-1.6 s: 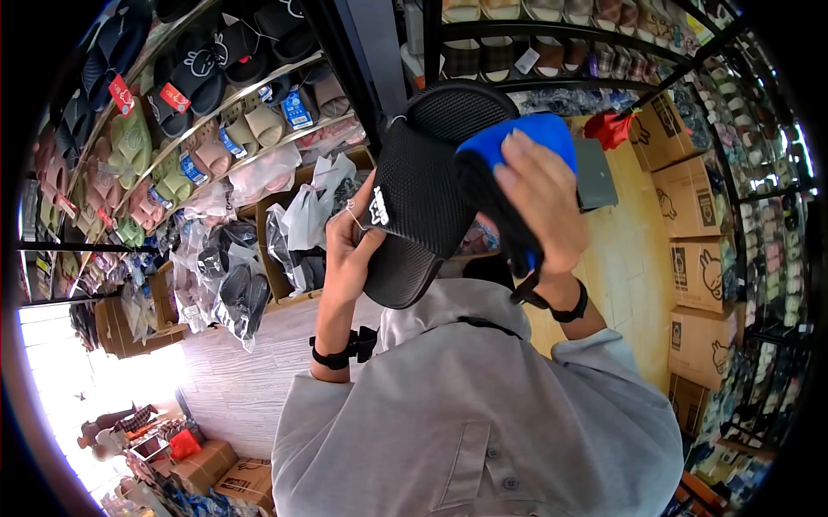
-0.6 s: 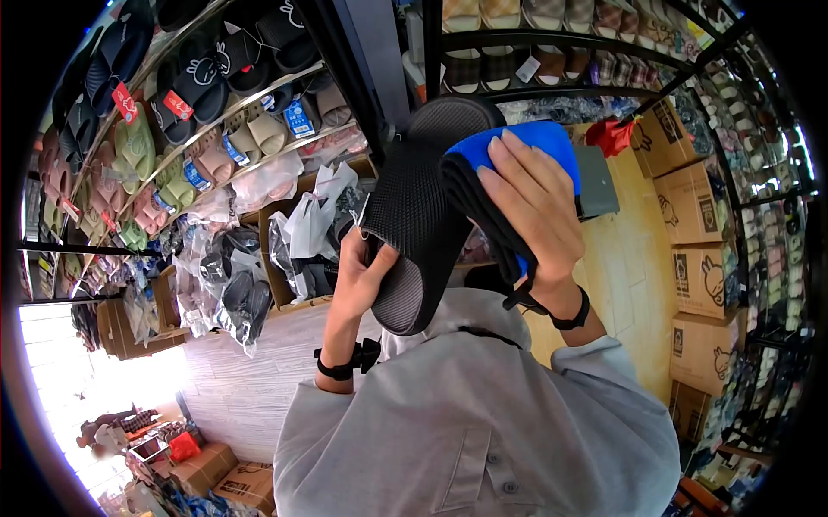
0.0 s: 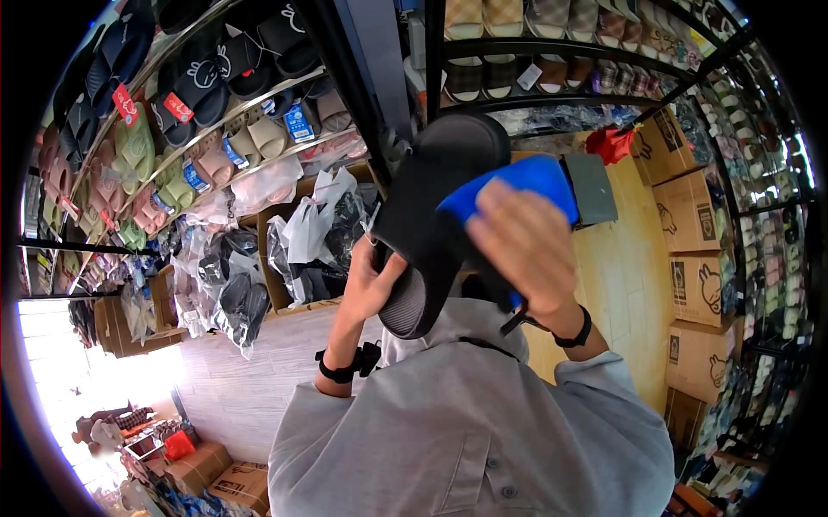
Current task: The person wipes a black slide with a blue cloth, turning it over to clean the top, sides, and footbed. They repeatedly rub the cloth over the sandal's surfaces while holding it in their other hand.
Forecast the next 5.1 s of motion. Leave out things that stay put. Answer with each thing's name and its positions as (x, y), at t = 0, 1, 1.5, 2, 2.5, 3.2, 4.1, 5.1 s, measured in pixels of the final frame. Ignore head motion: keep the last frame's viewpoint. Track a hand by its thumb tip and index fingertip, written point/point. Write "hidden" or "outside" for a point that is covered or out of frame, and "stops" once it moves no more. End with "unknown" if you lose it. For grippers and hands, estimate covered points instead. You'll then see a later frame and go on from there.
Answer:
black slide sandal: (426, 220) (518, 182) (539, 200) (530, 174) (539, 180) (533, 196) (540, 191) (528, 185)
blue and black cloth: (505, 220) (578, 203) (633, 135) (602, 187) (597, 195) (627, 148) (594, 223) (623, 185)
left hand: (405, 250)/(403, 230) (489, 192)/(496, 193) (512, 194)/(509, 207) (510, 193)/(513, 206) (517, 190)/(515, 205) (520, 204)/(513, 215) (514, 200)/(507, 194) (522, 209)/(517, 205)
right hand: (483, 246)/(472, 212) (552, 247)/(537, 224) (608, 144)/(615, 105) (592, 229)/(577, 214) (593, 245)/(579, 243) (613, 179)/(613, 152) (588, 267)/(576, 265) (608, 225)/(603, 208)

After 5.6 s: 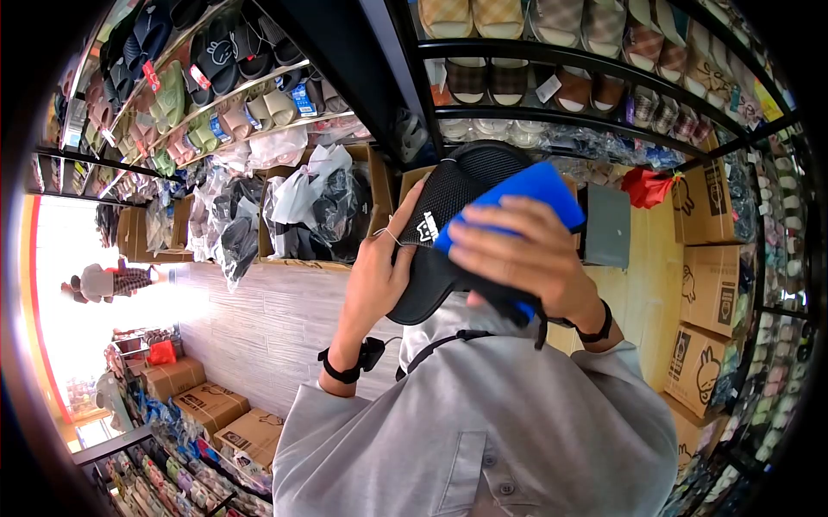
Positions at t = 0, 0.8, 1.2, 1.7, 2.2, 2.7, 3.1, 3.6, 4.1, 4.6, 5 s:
black slide sandal: (444, 213) (429, 223) (432, 216) (437, 219) (436, 223) (446, 216) (459, 216) (466, 218) (466, 212) (460, 205) (472, 196)
blue and black cloth: (511, 230) (508, 208) (495, 235) (508, 231) (503, 221) (507, 234) (501, 254) (502, 255) (506, 241) (517, 226) (514, 231)
left hand: (411, 241)/(416, 178) (399, 225)/(405, 225) (411, 231)/(420, 238) (418, 229)/(426, 229) (413, 225)/(419, 225) (422, 224)/(433, 219) (428, 230)/(439, 227) (421, 237)/(426, 209) (433, 225)/(438, 203) (436, 224)/(434, 183) (434, 215)/(435, 170)
right hand: (470, 290)/(455, 247) (471, 247)/(468, 201) (463, 274)/(444, 253) (470, 273)/(456, 246) (465, 257)/(457, 218) (481, 265)/(458, 250) (468, 298)/(444, 285) (469, 305)/(446, 296) (473, 281)/(453, 263) (477, 264)/(471, 238) (481, 281)/(465, 265)

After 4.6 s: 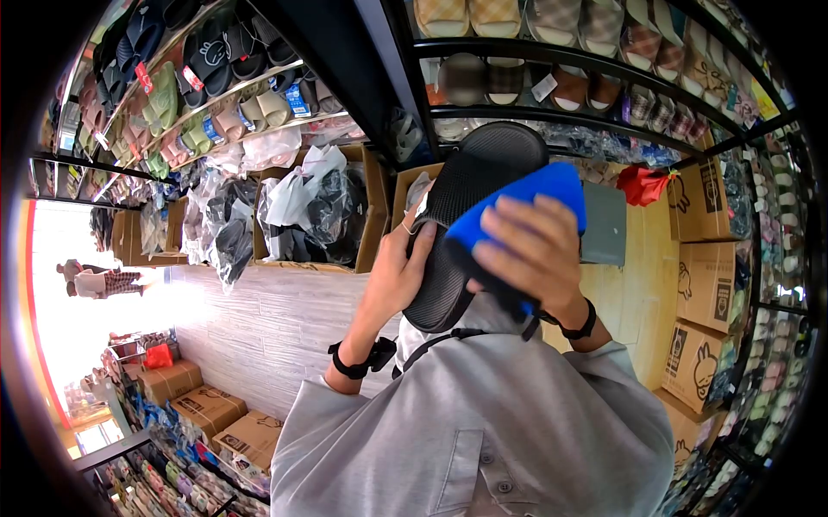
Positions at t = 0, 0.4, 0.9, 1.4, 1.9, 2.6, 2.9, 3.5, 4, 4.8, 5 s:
black slide sandal: (458, 207) (470, 197) (479, 193) (464, 186) (462, 203) (464, 194) (458, 201) (462, 214) stops
blue and black cloth: (517, 230) (515, 235) (519, 230) (517, 216) (536, 191) (522, 229) (537, 214) (537, 219) (526, 220) (544, 219) (532, 241)
left hand: (434, 226)/(431, 185) (432, 217)/(432, 171) (441, 208)/(446, 185) (432, 204)/(439, 208) (434, 199)/(437, 193) (422, 214)/(424, 154) (417, 221)/(417, 163) (423, 229)/(427, 178) (425, 224)/(431, 220) (436, 228)/(439, 205) (423, 227)/(427, 207)
right hand: (477, 268)/(472, 243) (481, 286)/(465, 270) (482, 277)/(472, 255) (478, 251)/(466, 228) (498, 208)/(511, 165) (471, 269)/(473, 240) (493, 231)/(510, 191) (494, 244)/(510, 214) (481, 250)/(492, 220) (506, 244)/(528, 206) (493, 279)/(512, 240)

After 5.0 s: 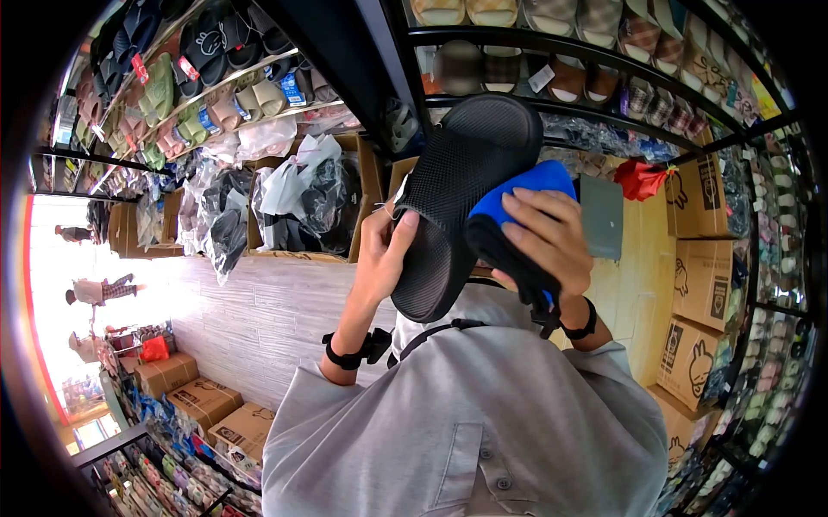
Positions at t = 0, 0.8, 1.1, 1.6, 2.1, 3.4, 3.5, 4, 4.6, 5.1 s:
black slide sandal: (453, 200) (456, 205) (457, 213) (448, 202) (446, 204) (454, 210) (454, 211) (448, 208) (450, 212) (453, 228)
blue and black cloth: (523, 224) (515, 238) (531, 231) (516, 225) (526, 195) (529, 188) (531, 189) (522, 207) (525, 210) (534, 206)
left hand: (413, 212)/(417, 192) (418, 216)/(411, 175) (425, 221)/(418, 179) (413, 210)/(413, 179) (415, 205)/(419, 201) (426, 207)/(429, 220) (429, 208)/(432, 216) (430, 214)/(429, 221) (434, 215)/(434, 221) (435, 227)/(433, 229)
right hand: (482, 263)/(501, 222) (477, 279)/(488, 243) (486, 254)/(509, 213) (471, 264)/(482, 227) (485, 227)/(495, 190) (485, 209)/(504, 170) (482, 215)/(498, 178) (482, 242)/(477, 215) (490, 240)/(489, 212) (484, 225)/(506, 187)

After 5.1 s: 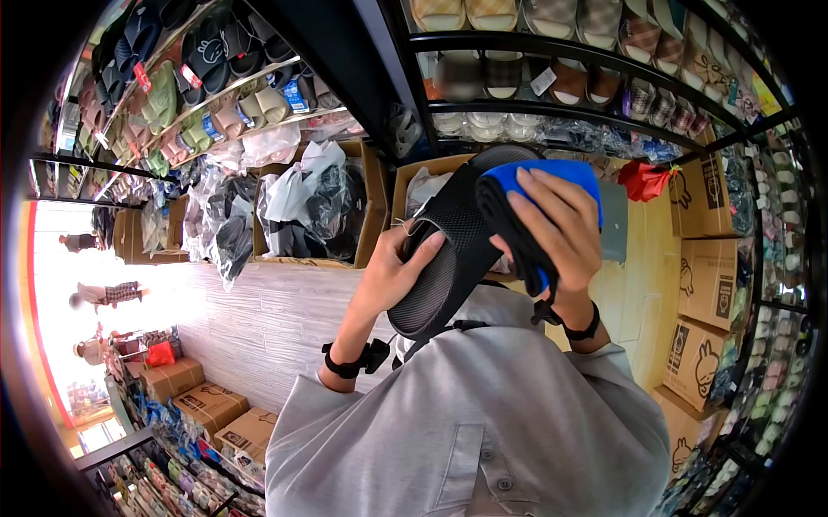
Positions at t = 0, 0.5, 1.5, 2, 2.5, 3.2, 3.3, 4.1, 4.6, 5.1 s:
black slide sandal: (458, 235) (445, 227) (445, 220) (444, 222) (439, 227) (446, 220) (444, 230) (441, 230) (450, 235) (451, 240)
blue and black cloth: (537, 213) (528, 225) (504, 258) (512, 245) (516, 230) (502, 247) (521, 231) (517, 220) (532, 212) (526, 224)
left hand: (440, 234)/(438, 236) (427, 234)/(426, 234) (418, 244)/(420, 227) (416, 249)/(415, 240) (415, 244)/(414, 238) (422, 241)/(421, 241) (425, 240)/(425, 239) (426, 241)/(424, 236) (424, 239)/(426, 227) (432, 244)/(429, 248)
right hand: (488, 233)/(509, 195) (474, 255)/(485, 220) (470, 310)/(450, 300) (478, 287)/(465, 273) (472, 262)/(487, 220) (465, 292)/(453, 273) (477, 269)/(481, 239) (480, 253)/(477, 229) (489, 239)/(507, 209) (478, 258)/(487, 226)

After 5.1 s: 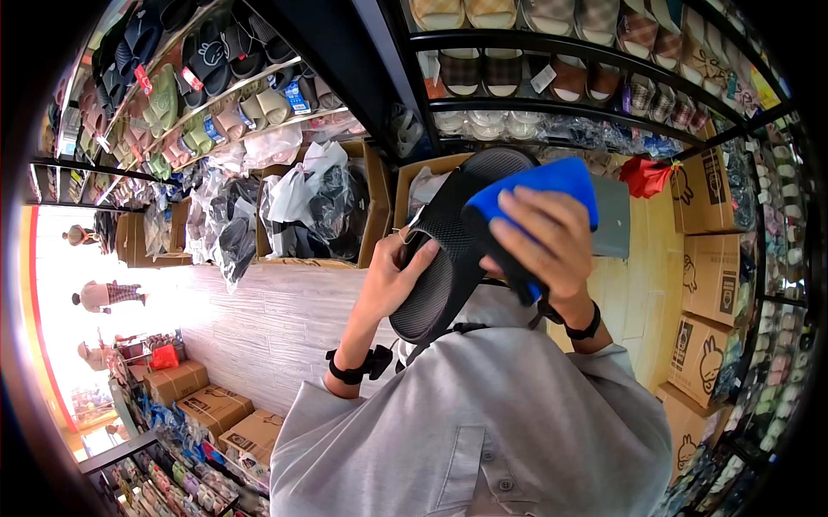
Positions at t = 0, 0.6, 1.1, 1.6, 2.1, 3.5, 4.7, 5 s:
black slide sandal: (455, 237) (425, 225) (416, 206) (386, 175) (359, 163) (359, 191) (363, 202) (358, 201)
blue and black cloth: (530, 217) (472, 234) (426, 225) (389, 195) (345, 186) (348, 216) (348, 244) (341, 234)
left hand: (436, 240)/(433, 245) (402, 241)/(405, 254) (384, 228)/(388, 233) (360, 185)/(363, 209) (331, 173)/(339, 197) (331, 196)/(346, 206) (322, 206)/(332, 208) (324, 213)/(334, 175)
right hand: (482, 252)/(492, 219) (442, 281)/(426, 264) (397, 265)/(376, 246) (352, 234)/(341, 208) (315, 224)/(300, 196) (321, 261)/(305, 228) (325, 275)/(301, 259) (311, 259)/(301, 232)

